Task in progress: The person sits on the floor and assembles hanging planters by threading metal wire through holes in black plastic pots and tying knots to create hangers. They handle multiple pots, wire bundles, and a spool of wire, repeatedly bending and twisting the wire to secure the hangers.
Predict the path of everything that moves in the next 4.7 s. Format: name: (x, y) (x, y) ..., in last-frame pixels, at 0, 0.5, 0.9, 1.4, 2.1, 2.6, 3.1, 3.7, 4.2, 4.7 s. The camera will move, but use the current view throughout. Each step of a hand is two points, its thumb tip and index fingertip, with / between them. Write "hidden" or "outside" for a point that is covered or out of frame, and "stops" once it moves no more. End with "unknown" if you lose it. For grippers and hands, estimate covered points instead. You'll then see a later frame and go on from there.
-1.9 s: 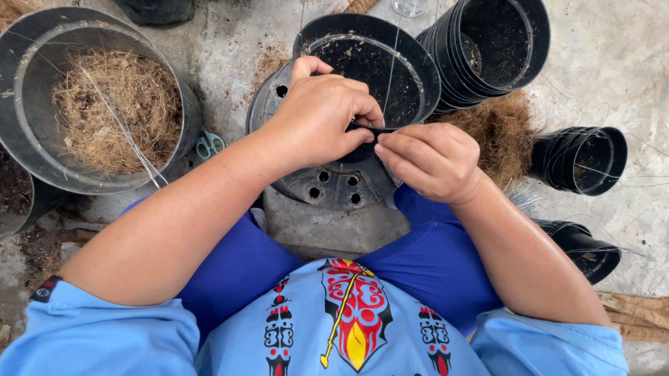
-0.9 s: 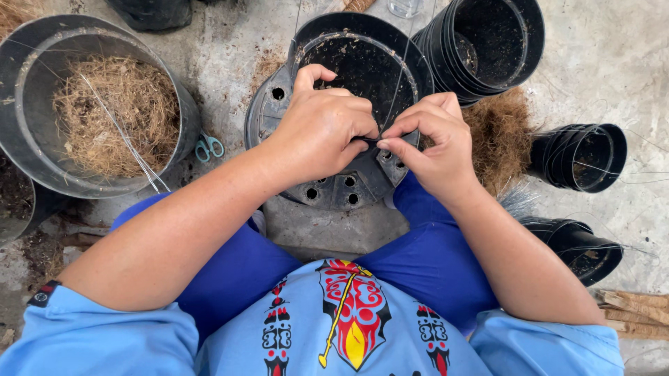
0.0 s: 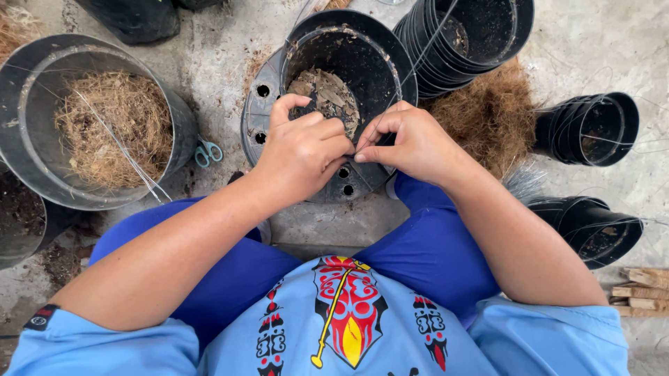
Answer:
black plastic pot with wire hanger: (347, 79) (347, 78) (351, 81) (346, 87) (342, 94) (339, 84) (343, 87) (343, 87) (344, 92) (342, 93)
left hand: (345, 156)/(341, 157) (341, 158)/(339, 163) (340, 160)/(337, 164) (340, 156)/(337, 157) (339, 155)/(336, 156) (344, 147)/(346, 145) (343, 145)/(352, 149) (344, 145)/(354, 144) (345, 153)/(335, 148) (341, 159)/(335, 155)
right hand: (360, 160)/(364, 152) (360, 161)/(359, 157) (356, 159)/(358, 147) (352, 158)/(357, 154) (351, 160)/(353, 155) (357, 150)/(360, 135) (360, 150)/(366, 142) (359, 155)/(361, 141) (358, 158)/(361, 149) (356, 165)/(358, 154)

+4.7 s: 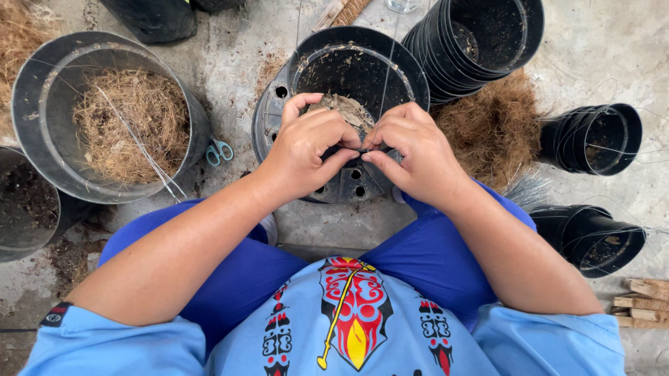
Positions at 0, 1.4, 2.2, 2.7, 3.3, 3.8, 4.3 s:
black plastic pot with wire hanger: (356, 84) (371, 126) (397, 290) (365, 276) (372, 310) (372, 335) (372, 350)
left hand: (353, 154)/(348, 149) (352, 188)/(351, 191) (301, 197)/(284, 134) (289, 217)/(283, 190) (294, 203)/(286, 199) (297, 210)/(282, 211) (295, 217)/(279, 208)
right hand: (369, 160)/(372, 149) (449, 77)/(452, 52) (607, 348)/(589, 207) outside/(580, 307) unknown

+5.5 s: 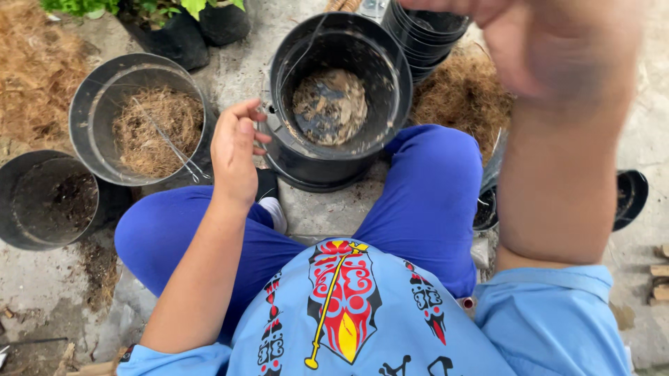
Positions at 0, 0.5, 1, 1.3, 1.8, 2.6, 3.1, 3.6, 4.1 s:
black plastic pot with wire hanger: (339, 90) (355, 114) (362, 91) (370, 62) (376, 65) (361, 130) (377, 139) (376, 120) (383, 114)
left hand: (250, 117)/(257, 101) (295, 115)/(298, 92) (315, 107)/(318, 65) (355, 132)/(370, 115) (357, 141)/(373, 124) (295, 90)/(305, 77) (305, 96)/(318, 94) (312, 72)/(328, 70) (319, 68)/(333, 64)
right hand: (486, 4)/outside (447, 53)/(425, 8) (412, 78)/(407, 53) (422, 45)/(421, 22) (427, 45)/(429, 23) (422, 112)/(401, 87) (443, 108)/(414, 82) (450, 93)/(437, 61) (457, 86)/(452, 58)

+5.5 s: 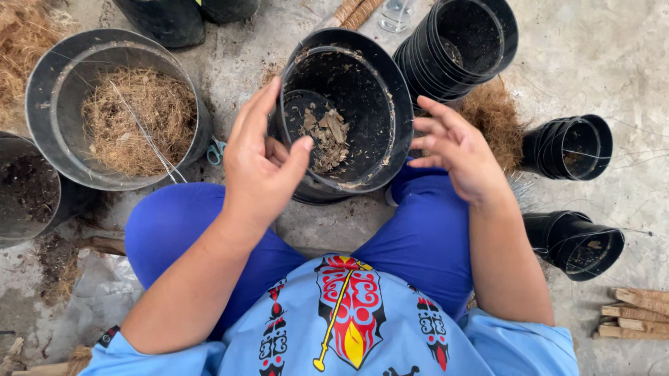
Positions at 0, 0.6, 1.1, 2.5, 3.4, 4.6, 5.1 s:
black plastic pot with wire hanger: (343, 113) (351, 116) (334, 115) hidden (513, 270) (528, 276) (528, 276)
left hand: (305, 142)/(276, 78) (361, 196)/(332, 140) (351, 205)/(328, 162) (314, 122)/(325, 102) (330, 162)/(340, 148) (325, 156)/(335, 144) (331, 154)/(340, 143)
right hand: (431, 133)/(423, 99) (418, 130)/(426, 120) (407, 112)/(414, 114) unknown

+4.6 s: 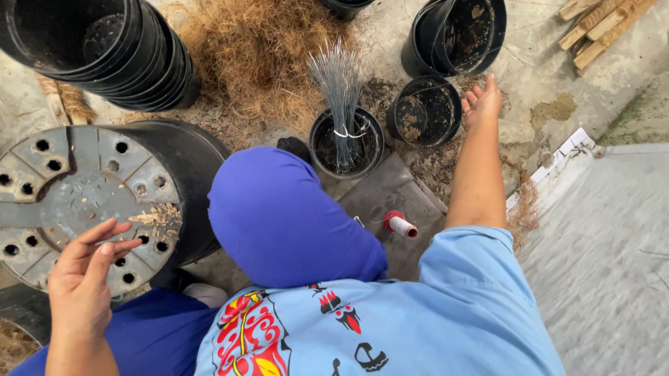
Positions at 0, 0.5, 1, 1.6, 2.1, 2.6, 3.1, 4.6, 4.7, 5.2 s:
black plastic pot with wire hanger: (425, 112) (425, 112) (425, 112) (425, 112) (425, 112) (425, 112) (429, 120) (513, 42) (510, 39) (501, 25)
black plastic pot with wire hanger: (466, 33) (469, 27) (482, 27) (547, 104) (489, 119) (449, 117) (434, 116) (540, 39) (536, 36) (521, 24)
left hand: (108, 245)/(111, 222) (116, 235)/(118, 213) (111, 241)/(114, 220) (105, 247)/(110, 231) (108, 253)/(112, 235) (106, 258)/(110, 240) (108, 258)/(112, 238) (107, 263)/(110, 242) stops
right hand: (496, 61)/(489, 68) (464, 53)/(443, 62) (496, 51)/(479, 52) (557, 131)/(544, 130) (489, 135)/(485, 133) (463, 126)/(463, 120) (455, 129)/(466, 126) (523, 72)/(505, 72) (519, 70)/(501, 69) (501, 65)/(487, 64)

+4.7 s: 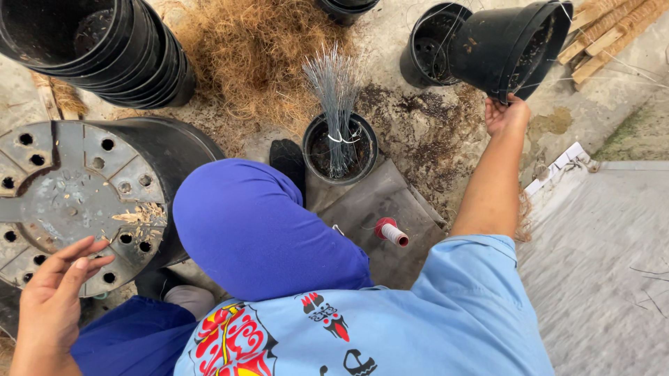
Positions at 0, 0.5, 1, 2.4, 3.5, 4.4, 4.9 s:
black plastic pot with wire hanger: (504, 52) (496, 38) (469, 47) (446, 14) outside stops
black plastic pot with wire hanger: (530, 50) (516, 38) (483, 41) (454, 8) outside stops
left hand: (84, 261)/(90, 241) (88, 261)/(95, 241) (89, 263)/(95, 243) (87, 274)/(92, 254) (88, 292)/(93, 264) (117, 267)/(104, 244) (132, 244)/(122, 221)
right hand: (513, 83)/(495, 82) (496, 78)/(482, 75) (486, 70)/(477, 71) (439, 36)/(424, 41) (413, 103)/(418, 92) (87, 42)/(116, 34) (102, 23)/(123, 28)

